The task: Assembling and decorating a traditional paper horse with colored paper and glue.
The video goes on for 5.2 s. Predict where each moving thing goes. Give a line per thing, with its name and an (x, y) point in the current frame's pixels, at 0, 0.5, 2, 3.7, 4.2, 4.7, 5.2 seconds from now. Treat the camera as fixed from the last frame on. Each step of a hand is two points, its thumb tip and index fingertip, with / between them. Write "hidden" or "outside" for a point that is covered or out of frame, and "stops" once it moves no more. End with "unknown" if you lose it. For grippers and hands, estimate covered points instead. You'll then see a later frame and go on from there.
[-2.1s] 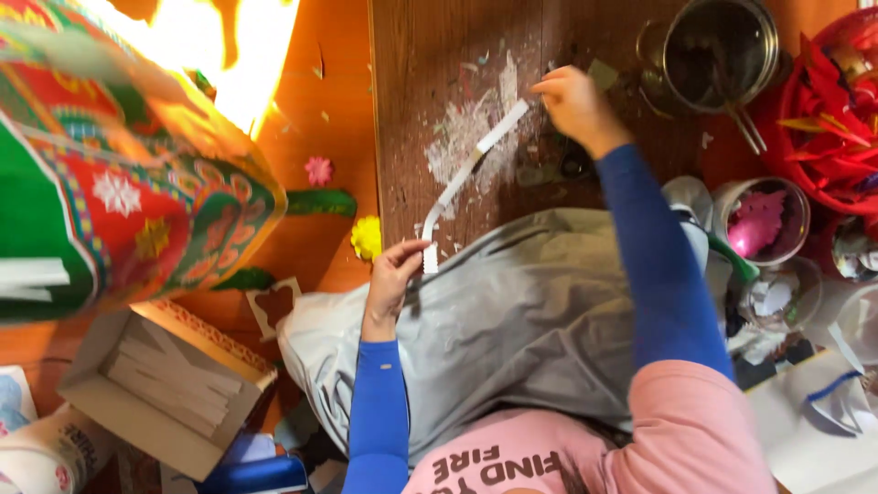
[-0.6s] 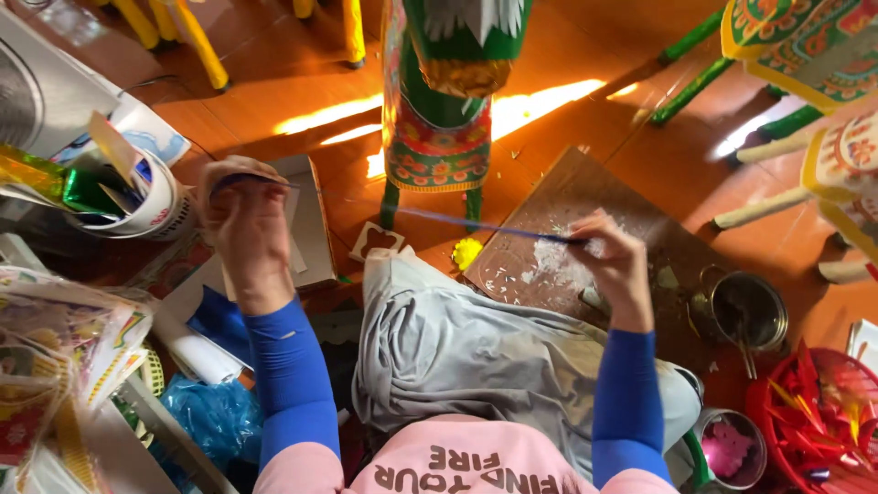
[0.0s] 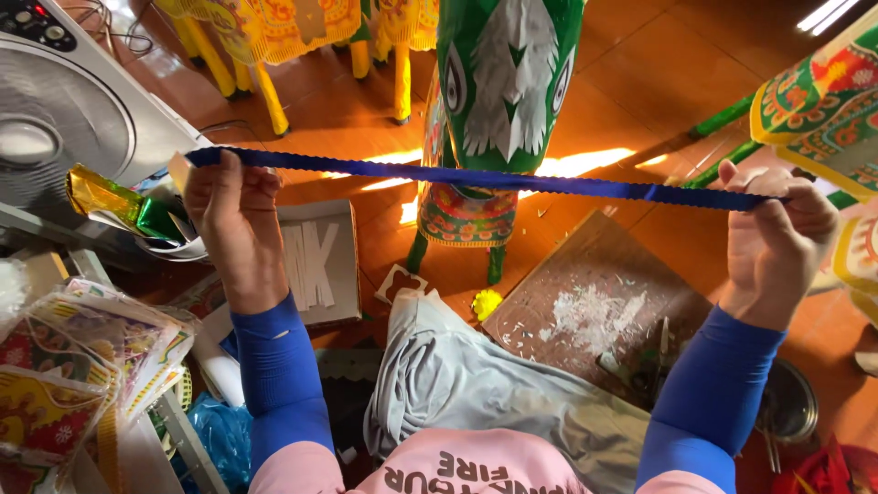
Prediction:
blue foil strip with serrated edge: (480, 178) (487, 180) (482, 165) hidden hidden hidden (520, 130)
left hand: (223, 158)/(225, 158) (259, 147)/(263, 151) (438, 78)/(444, 67) unknown
right hand: (760, 208)/(762, 207) (755, 187)/(758, 182) (521, 81)/(518, 61) (592, 186)/(592, 172) (538, 310)/(532, 306) (534, 308)/(530, 306) (526, 324)/(521, 322)

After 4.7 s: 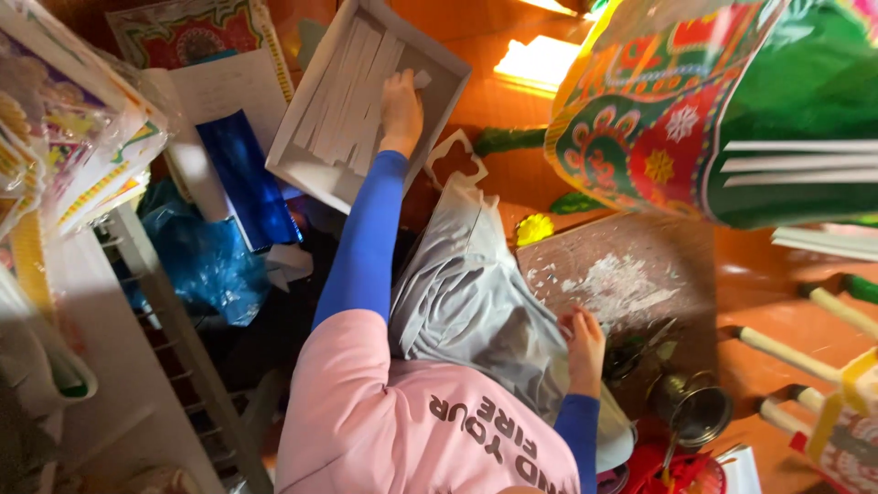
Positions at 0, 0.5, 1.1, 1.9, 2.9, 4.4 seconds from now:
white fringed paper strip: hidden hidden (555, 260) (645, 391) (652, 389) (575, 362)
left hand: (417, 92)/(413, 74) (411, 119)/(404, 110) (565, 259)/(559, 244) (643, 350)/(645, 336) (651, 400)/(666, 382) (599, 354)/(605, 336)
right hand: (579, 313)/(573, 305) (559, 319)/(553, 311) (564, 322)/(559, 323) (671, 396)/(672, 393) (662, 393)/(663, 390) (711, 458)/(711, 457)

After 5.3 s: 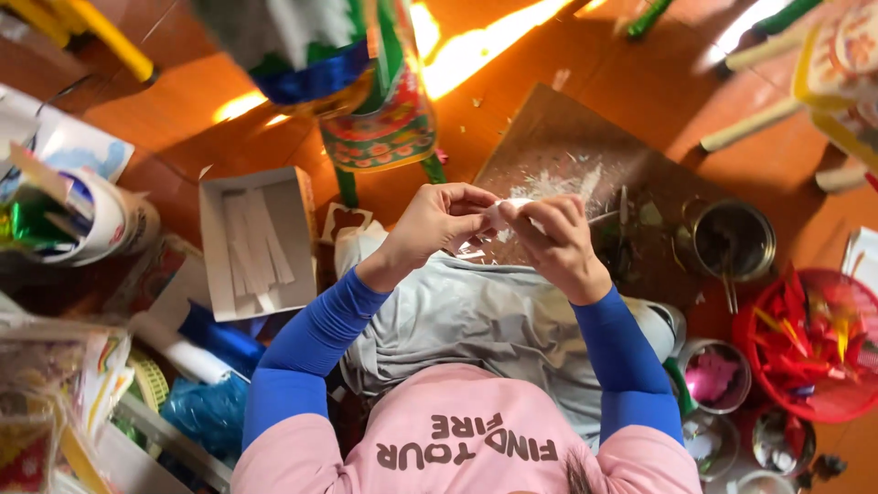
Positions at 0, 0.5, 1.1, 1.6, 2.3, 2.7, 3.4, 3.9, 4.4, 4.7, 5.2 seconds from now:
white fringed paper strip: (473, 236) (442, 227) (239, 233) (276, 188) (336, 138) stops
white fringed paper strip: (510, 209) (483, 193) (469, 142) (404, 126) (388, 106) (386, 100) (400, 107) stops
left hand: (487, 214)/(497, 203) (451, 208)/(461, 197) (260, 114)/(236, 88) (252, 65)/(217, 26) (258, 83)/(234, 28) (262, 85)/(232, 22) (252, 88)/(215, 24) (257, 93)/(227, 39) (273, 174)/(240, 156) (487, 239)/(484, 236) (531, 268)/(538, 261)
right hand: (520, 224)/(505, 207) (489, 216)/(464, 196) (453, 93)/(437, 78) (391, 23)/outside (395, 15)/outside (420, 41)/outside (427, 38)/outside (426, 36)/outside (522, 125)/(533, 104) (602, 277)/(602, 277) (684, 414)/(683, 414)

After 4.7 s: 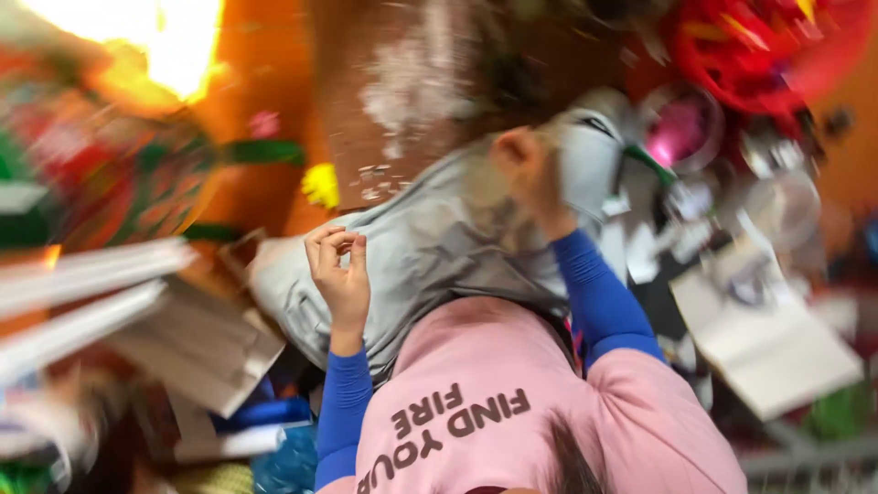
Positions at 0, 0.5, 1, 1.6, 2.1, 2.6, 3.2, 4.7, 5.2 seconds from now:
black and white paper eye cutout: hidden hidden hidden (695, 173) (605, 159) (345, 272) (325, 270) (702, 181) (702, 181)
left hand: (355, 236)/(349, 237) (418, 220)/(419, 207) (426, 216)/(428, 203) (427, 215)/(428, 201) (462, 207)/(465, 187) (351, 245)/(350, 238) (311, 271)/(304, 265) (439, 221)/(440, 213) (438, 222)/(438, 217)
right hand: (500, 147)/(500, 148) (691, 172)/(691, 172) (660, 177)/(661, 159) (682, 178)/(694, 175) (596, 165)/(600, 161) (382, 235)/(367, 222) (351, 239)/(345, 234) (694, 156)/(687, 162) unknown

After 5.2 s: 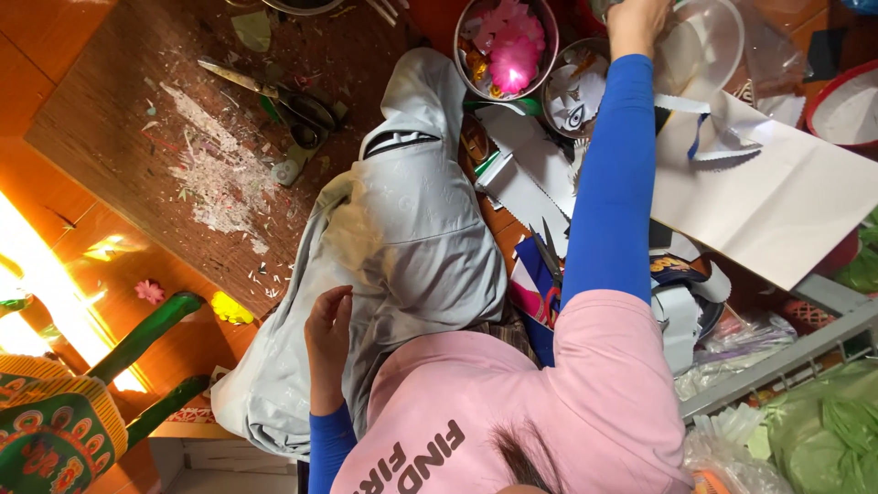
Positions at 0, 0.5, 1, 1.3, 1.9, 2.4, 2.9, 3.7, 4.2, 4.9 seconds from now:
small gold foil cutout with white back: hidden hidden hidden hidden hidden (528, 62) (452, 196) outside outside (193, 14)
left hand: (347, 298)/(347, 291) (355, 298)/(355, 291) (344, 282)/(353, 273) (333, 285)/(342, 279) (335, 284)/(344, 279) (340, 287)/(348, 280) (354, 294)/(356, 286) (384, 323)/(387, 317) (345, 341)/(350, 335) (277, 312)/(271, 304)

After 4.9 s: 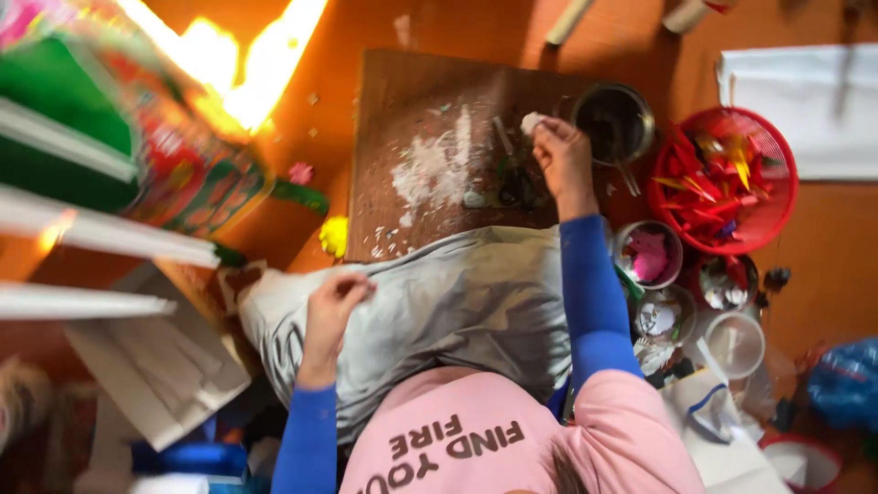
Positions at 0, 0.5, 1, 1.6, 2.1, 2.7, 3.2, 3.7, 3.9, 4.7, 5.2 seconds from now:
small gold foil cutout with white back: hidden (347, 253) (331, 262) (317, 256) (274, 306) outside hidden hidden hidden hidden hidden
small gold foil cutout with white back: (531, 123) (335, 260) (333, 272) (313, 263) (225, 254) outside hidden hidden hidden hidden hidden
left hand: (364, 287)/(364, 278) (346, 264)/(344, 245) (325, 269)/(330, 254) (315, 267)/(318, 250) (268, 312)/(265, 300) outside outside outside (24, 343)/outside (323, 294)/(323, 290) (327, 301)/(325, 302)
right hand: (535, 129)/(531, 122) (353, 270)/(329, 264) (353, 276)/(328, 276) (334, 279)/(301, 271) (312, 277)/(286, 278) (7, 219)/outside (3, 236)/outside outside (42, 224)/outside (585, 198)/(583, 197) (527, 180)/(525, 183)

